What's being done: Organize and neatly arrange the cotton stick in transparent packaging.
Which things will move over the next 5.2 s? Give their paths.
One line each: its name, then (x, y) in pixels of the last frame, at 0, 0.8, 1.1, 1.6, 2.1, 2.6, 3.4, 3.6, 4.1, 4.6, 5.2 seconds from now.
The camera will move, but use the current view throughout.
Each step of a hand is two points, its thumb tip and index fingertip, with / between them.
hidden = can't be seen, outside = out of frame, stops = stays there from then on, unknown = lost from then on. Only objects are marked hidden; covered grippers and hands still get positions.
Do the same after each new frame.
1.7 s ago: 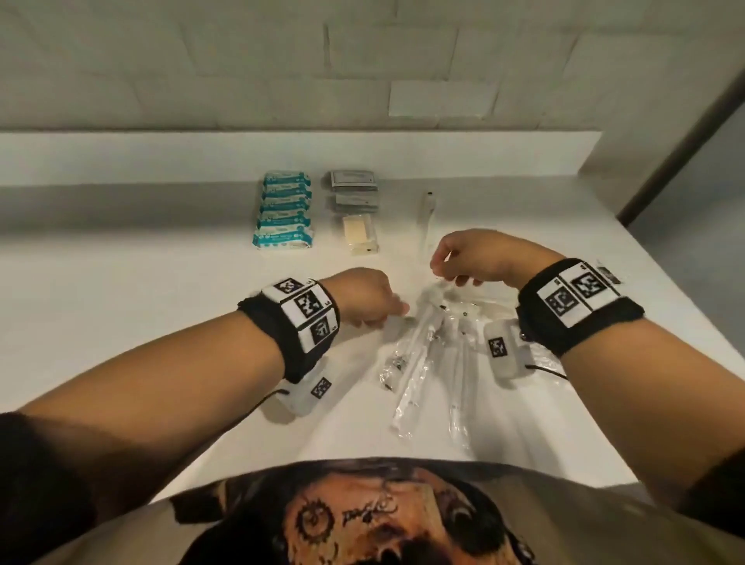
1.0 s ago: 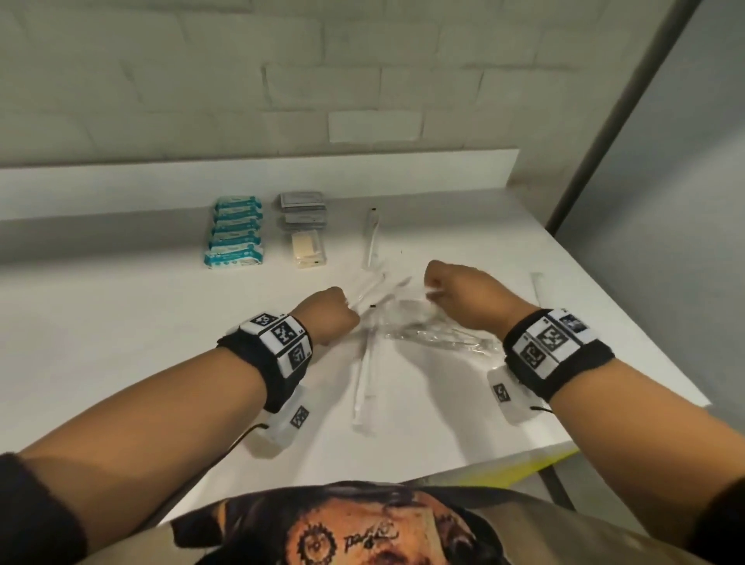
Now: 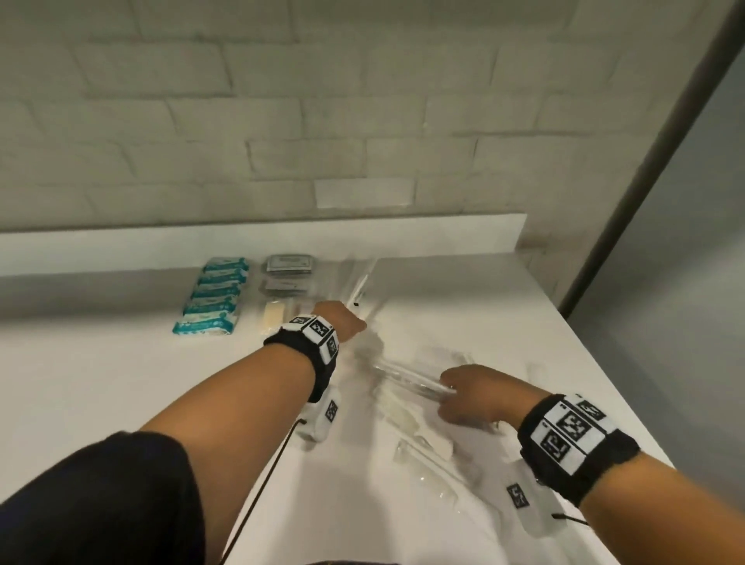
white stick in clear wrapper: (362, 282) (362, 282) (362, 282) (382, 349) (381, 346) (357, 308) (347, 278) stops
white stick in clear wrapper: (345, 291) (365, 276) (364, 277) (404, 279) (404, 275) (384, 260) (358, 268) stops
white stick in clear wrapper: (349, 411) (406, 339) (437, 344) (437, 344) (437, 344) hidden hidden hidden (434, 329) (392, 293) (397, 291)
white stick in clear wrapper: (413, 377) (432, 254) stops
white stick in clear wrapper: (417, 384) (445, 262) stops
left hand: (364, 322)/(341, 321) (374, 292)/(367, 292) (386, 302)/(386, 300) (361, 314)/(375, 304) (357, 328)/(359, 320) (353, 321)/(359, 306) (357, 309)/(352, 292) (360, 299)/(359, 278) (372, 303)/(367, 287) stops
right hand: (442, 408)/(448, 401) (392, 309)/(397, 295) (401, 325)/(391, 303) (424, 314)/(418, 304) (424, 293)/(420, 291) (398, 276)/(390, 268) (370, 303)/(366, 304) (409, 279)/(398, 276) (438, 313)/(430, 315) (413, 281)/(406, 271) (400, 286)/(393, 280)

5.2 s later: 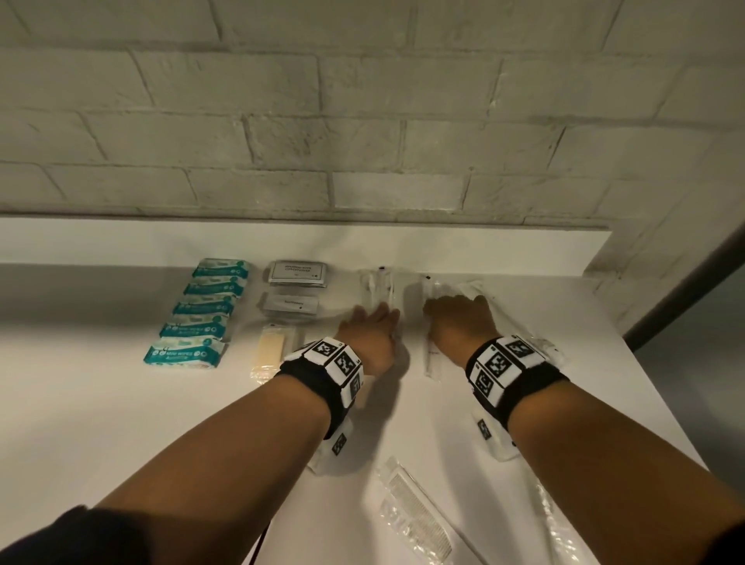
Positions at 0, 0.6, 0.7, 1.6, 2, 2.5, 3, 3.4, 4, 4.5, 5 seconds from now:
white stick in clear wrapper: (431, 328) (400, 299) stops
white stick in clear wrapper: (495, 312) (483, 297) (481, 296) (424, 313) (418, 301) (410, 300) stops
white stick in clear wrapper: (512, 323) (512, 323) (512, 323) (512, 323) (492, 315) (471, 306) (481, 319) (472, 309) (435, 309) stops
left hand: (392, 344)/(396, 310) (413, 338)/(414, 312) (414, 340)/(414, 314) (415, 340)/(416, 312) (434, 342)/(427, 299) (437, 352)/(431, 313) (437, 351)/(431, 313) (438, 350)/(431, 314) (442, 356)/(429, 310) (439, 366)/(422, 303) (444, 365)/(423, 297)
right hand: (434, 319)/(425, 308) (464, 298)/(458, 278) (484, 315)/(491, 307) (442, 329)/(433, 328) (475, 297)/(472, 284) (491, 311)/(468, 309) (474, 342)/(496, 315) (460, 334)/(461, 318) (443, 337)/(434, 306) (443, 322)/(437, 302) (470, 327)/(464, 304)

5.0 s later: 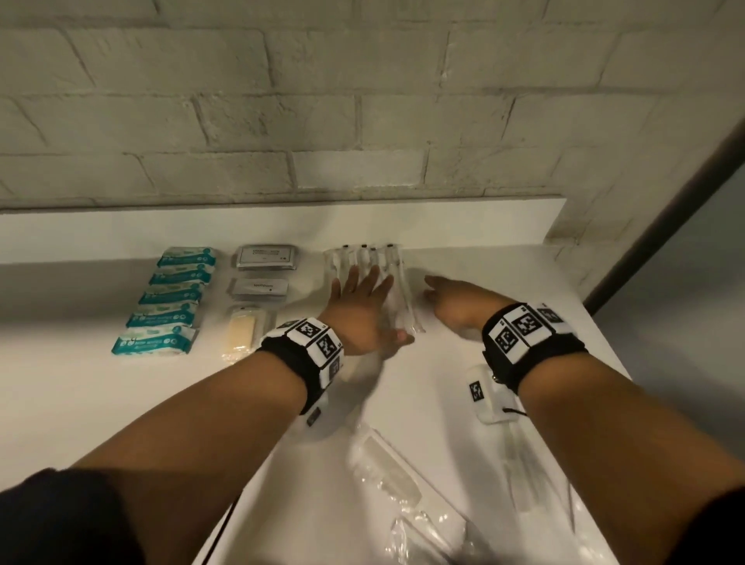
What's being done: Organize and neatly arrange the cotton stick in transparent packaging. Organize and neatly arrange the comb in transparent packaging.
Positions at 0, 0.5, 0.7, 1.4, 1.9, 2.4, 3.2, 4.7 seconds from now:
white comb in clear wrapper: (405, 476) (433, 472) (421, 439) (415, 442) (404, 441) (442, 400) (457, 332) hidden
white comb in clear wrapper: hidden (437, 517) (437, 517) (435, 512) hidden hidden (527, 331) (487, 295)
white comb in clear wrapper: (421, 543) (421, 543) (421, 543) (437, 515) hidden hidden hidden (547, 427)
white comb in clear wrapper: (519, 468) (515, 447) (506, 437) hidden hidden hidden hidden (607, 425)
white comb in clear wrapper: (579, 513) (579, 513) (579, 513) (579, 513) (583, 480) (559, 406) hidden (564, 416)
left hand: (411, 334)/(390, 272) (396, 491)/(402, 461) (385, 471)/(376, 460) (399, 498)/(379, 471) (378, 500)/(361, 442) (427, 463)/(411, 434) (491, 320)/(500, 335) (448, 302)/(429, 281)
right hand: (436, 297)/(430, 276) (505, 444)/(532, 439) (503, 460)/(526, 434) outside (564, 516)/(618, 515) (550, 456)/(566, 438) (545, 311)/(548, 309) (496, 322)/(491, 287)

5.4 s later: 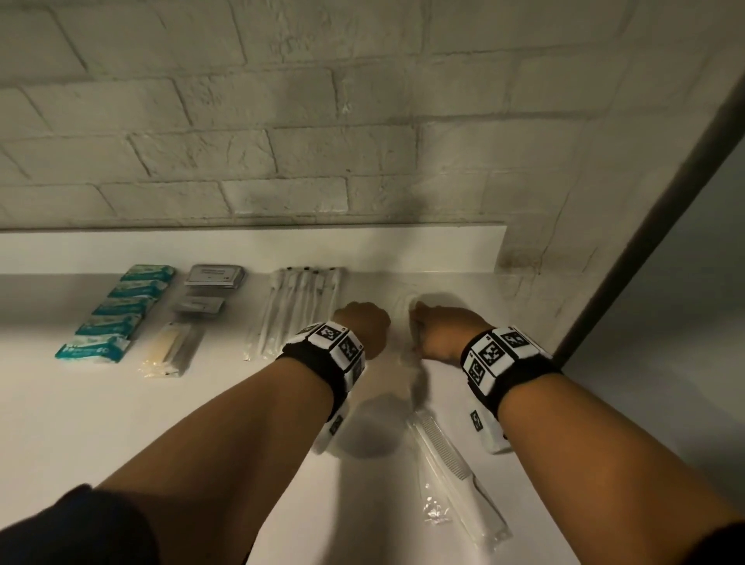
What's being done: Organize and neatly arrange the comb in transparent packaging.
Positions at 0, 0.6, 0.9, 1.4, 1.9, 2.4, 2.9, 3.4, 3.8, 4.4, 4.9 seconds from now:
white comb in clear wrapper: (413, 324) (404, 321) (402, 324) (402, 324) (402, 324) (407, 318) (409, 308) stops
white comb in clear wrapper: (466, 489) (466, 489) (466, 489) (466, 489) (466, 489) (466, 489) (466, 489) (453, 474) (457, 363) (457, 329) (456, 323)
white comb in clear wrapper: (454, 464) (454, 464) (454, 464) (449, 429) (440, 358) (435, 342) (419, 322) (434, 324) stops
left hand: (379, 332)/(383, 319) (379, 340)/(378, 316) (373, 343)/(376, 321) (376, 343)/(375, 321) (371, 343)/(373, 324) (406, 339)/(405, 315) (410, 343)/(404, 320) (411, 339)/(402, 321) (410, 341)/(411, 311) (438, 343)/(438, 321) (428, 333)/(429, 331)
right hand: (412, 351)/(419, 316) (415, 344)/(406, 311) (402, 371)/(422, 334) (430, 384)/(427, 380) (436, 320)/(425, 302) (441, 364)/(435, 326) (434, 335)/(425, 301) (420, 420)/(432, 416) (490, 331)/(474, 299) (468, 341)/(458, 320) (411, 400)/(435, 389)

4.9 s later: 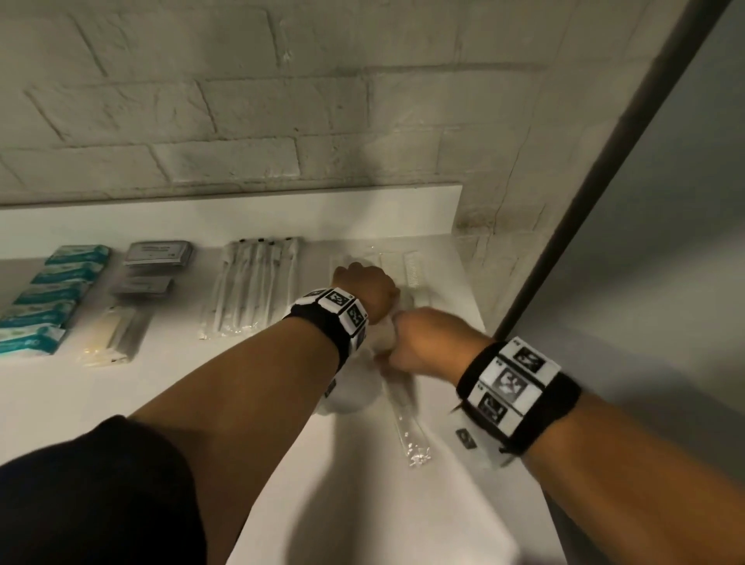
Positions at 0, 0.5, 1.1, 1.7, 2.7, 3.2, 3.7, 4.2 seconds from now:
white comb in clear wrapper: (404, 414) (424, 348) (444, 285) (449, 283) (442, 272) (426, 268) stops
white comb in clear wrapper: (416, 283) (416, 283) (416, 283) (420, 278) (417, 279) (408, 266) stops
white comb in clear wrapper: (390, 266) (390, 266) hidden hidden hidden (382, 270) (371, 264) (370, 264)
left hand: (389, 297)/(391, 295) (374, 294)/(396, 287) (385, 289)/(401, 284) (429, 303)/(423, 278) (402, 304)/(397, 280) (376, 307)/(372, 280) (343, 308)/(339, 283) (340, 304)/(340, 279)
right hand: (376, 361)/(399, 349) (391, 363)/(383, 330) (449, 314)/(437, 285) (452, 308)/(441, 274) (427, 305)/(414, 290) (399, 314)/(392, 299) (374, 321)/(369, 303) (376, 315)/(364, 290)

